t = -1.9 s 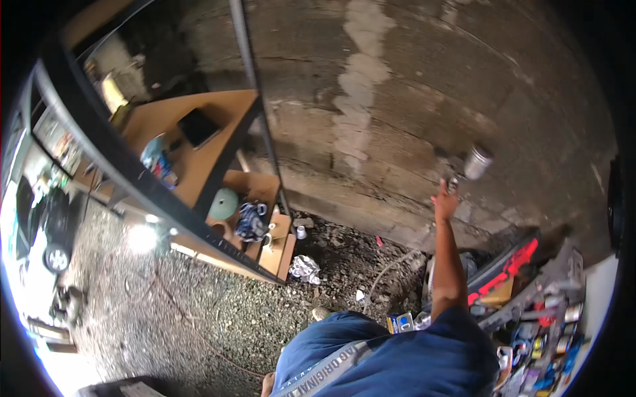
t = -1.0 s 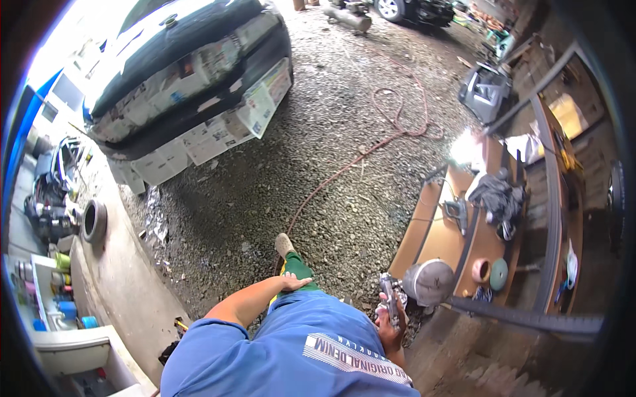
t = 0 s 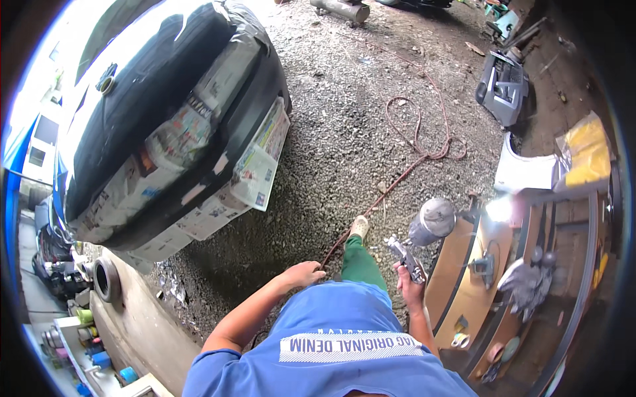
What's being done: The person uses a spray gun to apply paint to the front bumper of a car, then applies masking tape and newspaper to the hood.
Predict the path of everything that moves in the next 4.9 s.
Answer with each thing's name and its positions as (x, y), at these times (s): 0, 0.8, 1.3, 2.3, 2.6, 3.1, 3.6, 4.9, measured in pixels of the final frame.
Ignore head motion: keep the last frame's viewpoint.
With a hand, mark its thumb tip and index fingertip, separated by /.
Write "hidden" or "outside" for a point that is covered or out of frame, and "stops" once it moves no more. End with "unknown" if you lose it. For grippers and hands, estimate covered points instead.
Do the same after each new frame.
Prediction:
metal spray gun with paint cup: (419, 238) (370, 27) (310, 29) (286, 45) stops
left hand: (324, 274)/(318, 267) (334, 143)/(328, 143) (327, 121)/(319, 126) (337, 159)/(332, 162) stops
right hand: (399, 267)/(400, 262) (373, 40)/(374, 31) (320, 42)/(320, 37) (297, 55)/(298, 56) stops

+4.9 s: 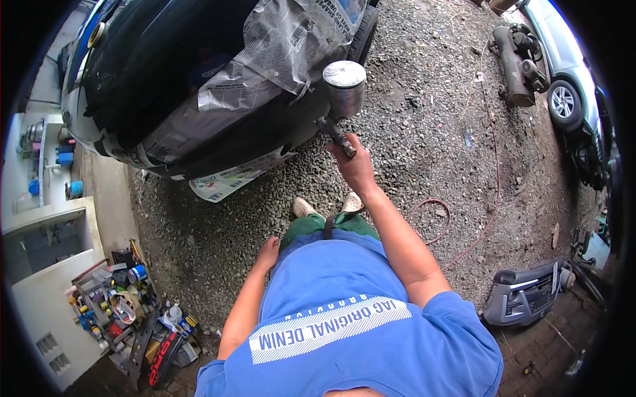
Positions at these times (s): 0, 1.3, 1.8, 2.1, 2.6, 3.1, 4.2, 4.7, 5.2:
metal spray gun with paint cup: (341, 110) (366, 103) (380, 68) (376, 63) (376, 60) stops
left hand: (277, 245)/(277, 238) (273, 238)/(273, 230) (300, 233)/(297, 233) (310, 236)/(306, 242) (313, 239)/(310, 245) (318, 239)/(314, 244) stops
right hand: (329, 148)/(339, 140) (349, 141)/(358, 136) (373, 100)/(378, 97) (373, 94)/(377, 91) (374, 91)/(378, 85) (377, 92)/(382, 84) stops

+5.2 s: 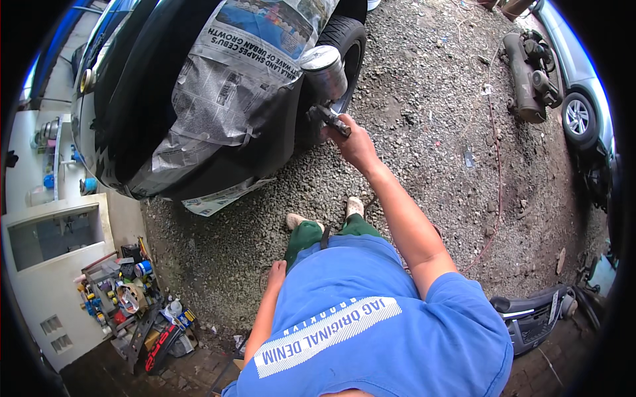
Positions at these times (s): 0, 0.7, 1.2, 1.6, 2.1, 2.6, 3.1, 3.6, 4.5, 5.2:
metal spray gun with paint cup: (325, 93) (331, 86) (326, 87) (317, 101) (375, 136) (378, 112) (368, 99) (340, 96) (325, 111) (319, 128)
long red air hose: (438, 232) (438, 232) (438, 232) (438, 232) (438, 232) (438, 232) (385, 174) (380, 160) (365, 140) (373, 141)
left hand: (284, 261)/(284, 264) (285, 260)/(284, 263) (286, 260)/(285, 263) (285, 258)/(284, 259) (297, 239)/(294, 239) (313, 217)/(310, 216) (391, 196)/(386, 195) (403, 162)/(401, 159) (385, 168)/(383, 165) (382, 168)/(380, 165)
right hand: (325, 132)/(336, 120) (328, 122)/(337, 113) (325, 126)/(336, 115) (321, 143)/(330, 130) (352, 164)/(363, 142) (372, 146)/(371, 124) (380, 129)/(372, 110) (362, 131)/(349, 116) (341, 141)/(334, 125) (342, 149)/(335, 136)

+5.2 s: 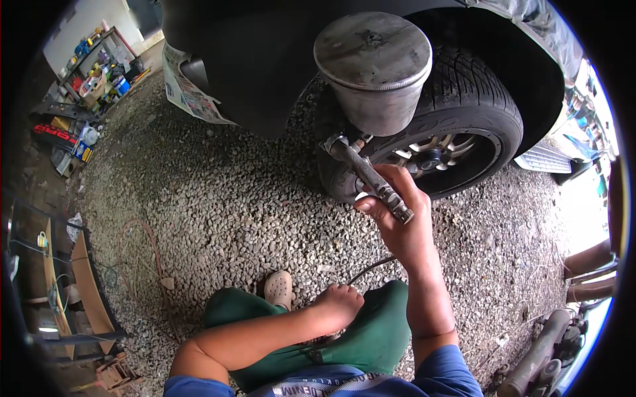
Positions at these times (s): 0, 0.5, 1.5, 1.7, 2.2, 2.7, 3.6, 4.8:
metal spray gun with paint cup: (370, 119) (402, 108) (447, 102) (472, 101) (458, 111) (396, 115) (342, 141) (483, 102)
long red air hose: (370, 267) (369, 262) (377, 258) (379, 255) (373, 258) (368, 262) (360, 268) (380, 249)
right hand: (351, 205)/(373, 171) (363, 193)/(390, 160) (405, 187)/(418, 157) (433, 182)/(440, 150) (406, 188)/(427, 156) (356, 198)/(383, 169) (331, 208)/(352, 180) (438, 156)/(451, 142)

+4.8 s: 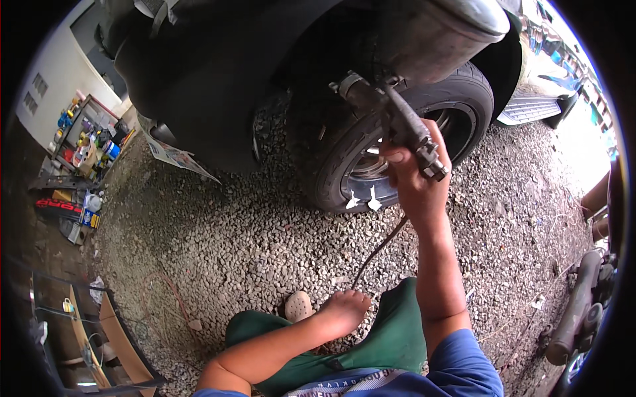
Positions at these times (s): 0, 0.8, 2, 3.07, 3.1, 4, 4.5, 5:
metal spray gun with paint cup: (409, 77) (482, 61) outside (104, 281) (94, 267) (94, 134) (93, 124) (82, 104)
long red air hose: (378, 249) (393, 236) (358, 324) (82, 337) (78, 333) (69, 225) stops
left hand: (358, 313)/(362, 306) (358, 316)/(358, 304) outside outside outside (85, 271)/(93, 273) (82, 170)/(89, 171) (90, 125)/(98, 126)
right hand: (377, 148)/(394, 129) (448, 99)/(445, 91) (384, 60)/(423, 41) (119, 339)/(103, 303) (105, 320)/(92, 285) (81, 166)/(90, 146) (80, 145)/(89, 143) (83, 108)/(86, 120)

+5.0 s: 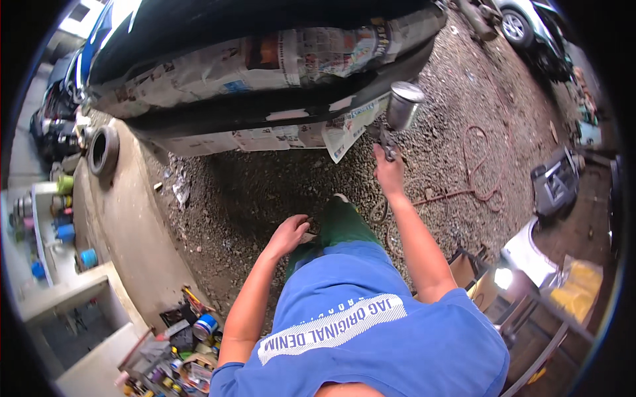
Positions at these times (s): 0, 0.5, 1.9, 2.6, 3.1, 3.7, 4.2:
metal spray gun with paint cup: (396, 122) (379, 120) (360, 124) (350, 127) (379, 125) (394, 112) (394, 107)
left hand: (307, 225)/(304, 216) (287, 217)/(284, 209) (260, 210)/(258, 205) stops
right hand: (376, 146)/(380, 149) (362, 142)/(370, 143) (346, 151)/(357, 151) (337, 155)/(348, 154) (359, 148)/(368, 148) (376, 133)/(385, 135) (375, 129)/(386, 131)

